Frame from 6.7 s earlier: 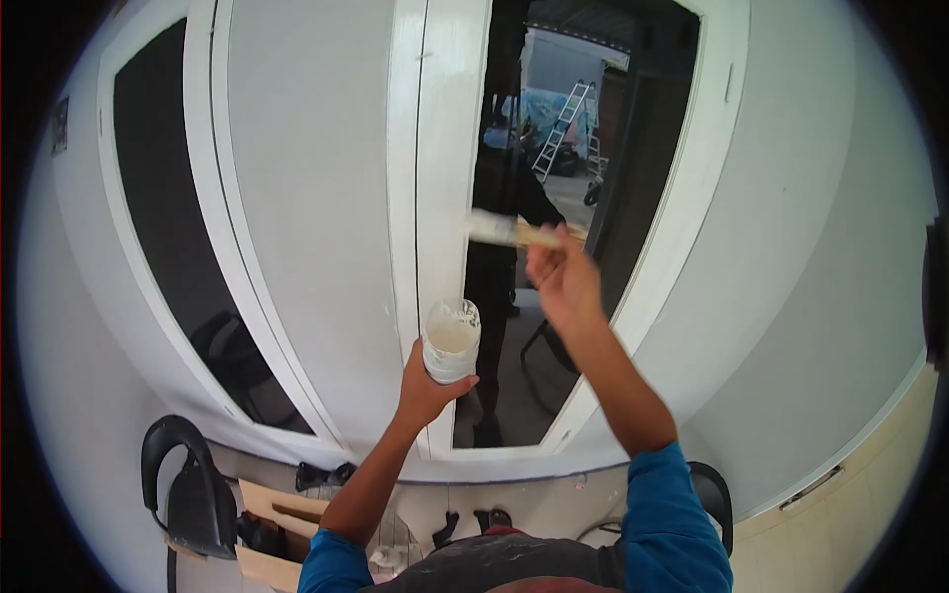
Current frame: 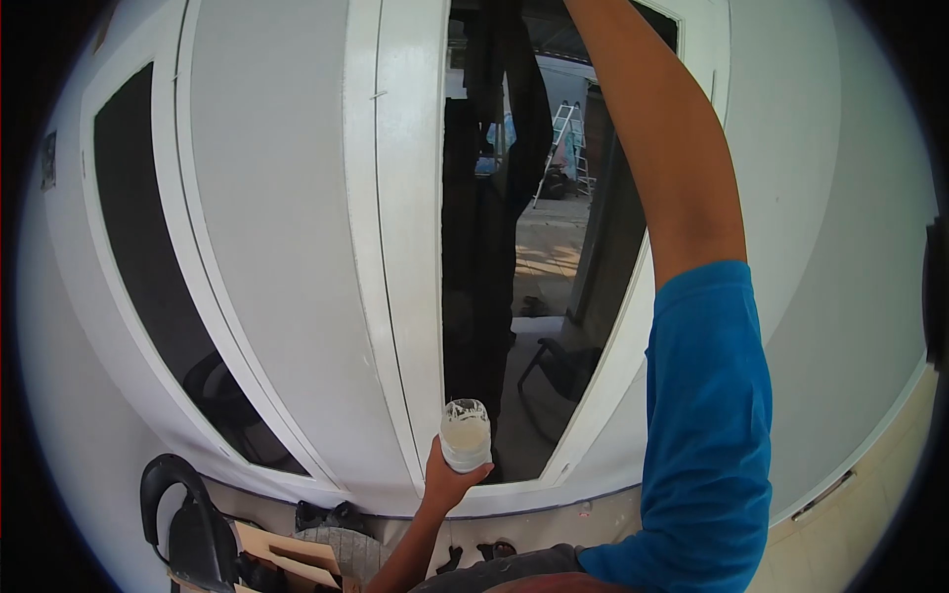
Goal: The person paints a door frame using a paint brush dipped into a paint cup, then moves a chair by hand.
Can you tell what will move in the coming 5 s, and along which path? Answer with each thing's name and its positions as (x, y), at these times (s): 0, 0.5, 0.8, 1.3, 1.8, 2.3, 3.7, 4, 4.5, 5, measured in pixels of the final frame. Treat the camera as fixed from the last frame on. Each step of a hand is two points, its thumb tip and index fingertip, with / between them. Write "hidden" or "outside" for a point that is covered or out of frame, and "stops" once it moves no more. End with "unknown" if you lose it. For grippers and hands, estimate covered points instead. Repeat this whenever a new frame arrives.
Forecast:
clear plastic cup of white paint: hidden (459, 442) (452, 451) (439, 465) (417, 491) (408, 498) (410, 489) stops
wooden paint brush with purple tip: hidden hidden hidden (697, 17) (461, 437) (397, 489) (412, 481) (413, 478) (413, 478) hidden

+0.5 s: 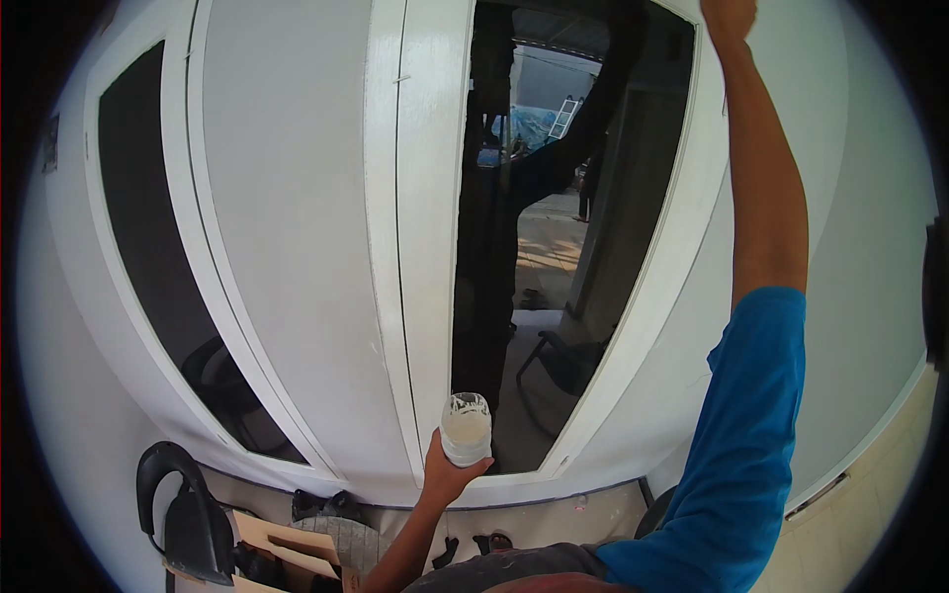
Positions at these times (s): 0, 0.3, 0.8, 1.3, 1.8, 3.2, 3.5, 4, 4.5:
clear plastic cup of white paint: (467, 430) (460, 438) (447, 452) (425, 479) (415, 485) (417, 477) stops
wooden paint brush with purple tip: hidden hidden (714, 22) (478, 421) (410, 475) (423, 467) (424, 465) (424, 464) hidden

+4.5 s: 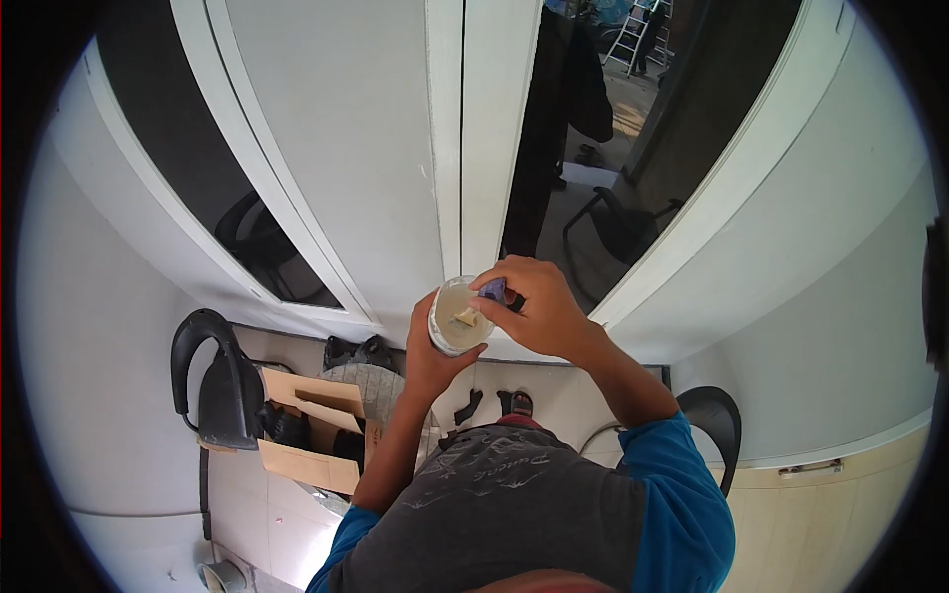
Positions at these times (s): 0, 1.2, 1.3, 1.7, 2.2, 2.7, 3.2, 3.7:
clear plastic cup of white paint: (461, 316) hidden hidden (470, 317) (472, 311) (475, 297) (482, 255) (474, 258)
wooden paint brush with purple tip: hidden (484, 309) (486, 307) (494, 308) (522, 282) (541, 262) (547, 217) hidden

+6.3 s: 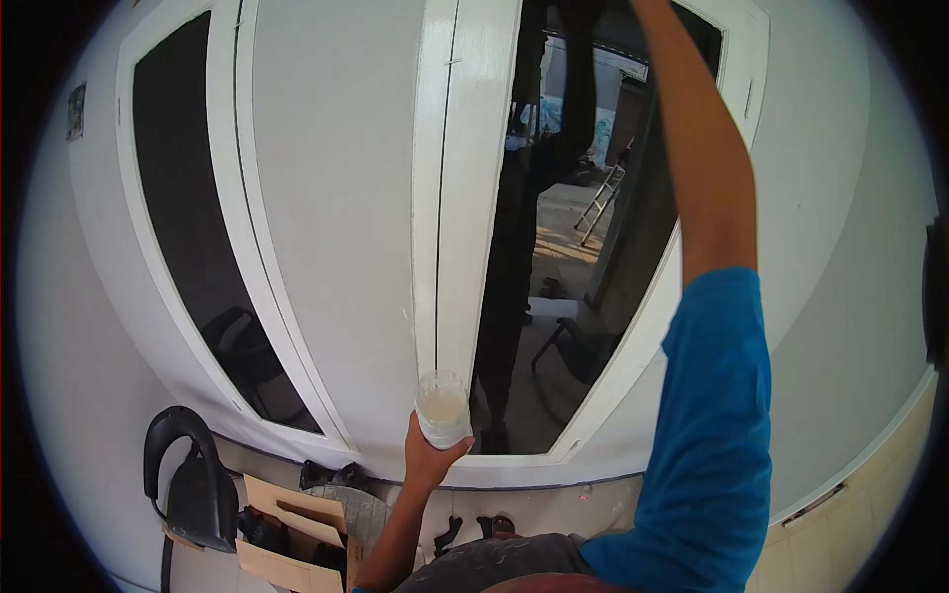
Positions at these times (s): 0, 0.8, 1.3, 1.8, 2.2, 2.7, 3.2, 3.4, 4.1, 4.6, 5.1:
clear plastic cup of white paint: hidden hidden (449, 410) (451, 413) (452, 416) (450, 436) (446, 446) (447, 445) (450, 439) (449, 430) (440, 421)
wooden paint brush with purple tip: hidden hidden hidden hidden (732, 37) (498, 367) (449, 437) (450, 440) (464, 422) (486, 389) (492, 377)

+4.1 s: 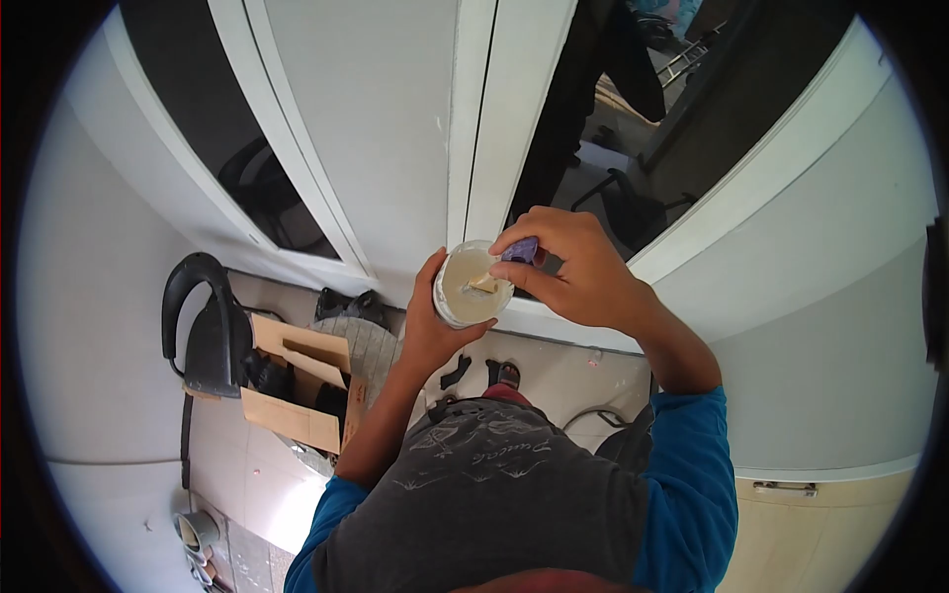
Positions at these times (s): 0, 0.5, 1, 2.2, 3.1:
clear plastic cup of white paint: (473, 285) (473, 273) (464, 260) (481, 239) (482, 241)
wooden paint brush with purple tip: (495, 271) (532, 230) (541, 215) (555, 211) hidden
left hand: (491, 325)/(440, 250) (493, 315)/(444, 242) (486, 305)/(435, 235) (505, 288)/(458, 218) (508, 289)/(460, 223)
right hand: (498, 274)/(502, 253) (571, 190)/(566, 188) (581, 180)/(573, 185) (593, 192)/(583, 205) unknown

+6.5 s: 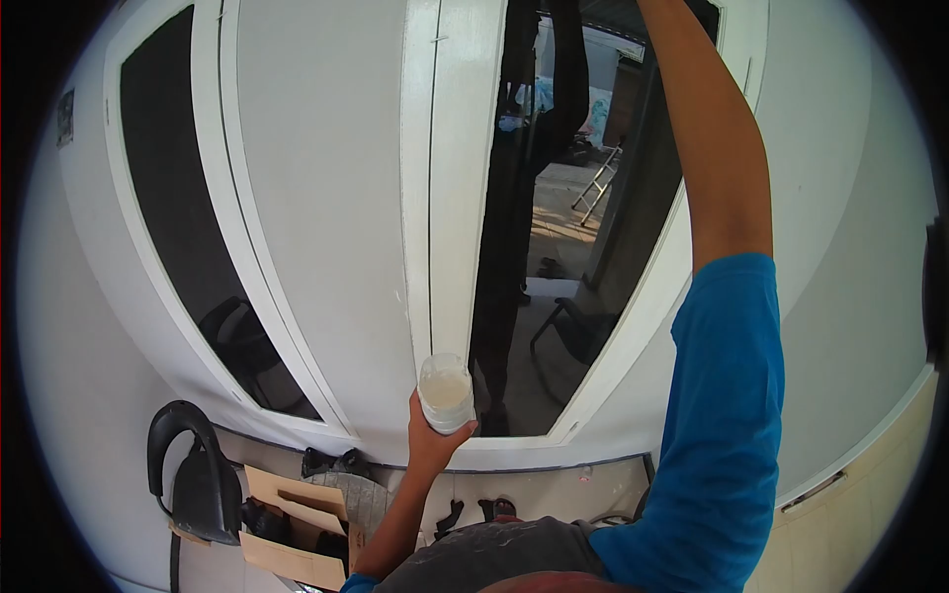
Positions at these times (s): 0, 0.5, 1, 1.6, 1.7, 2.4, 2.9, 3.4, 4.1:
clear plastic cup of white paint: hidden (440, 398) (443, 397) (447, 399) (451, 404) (452, 421) (445, 427) (447, 421) hidden
wooden paint brush with purple tip: hidden outside hidden hidden hidden (478, 399) (451, 424) (461, 409) (468, 413)

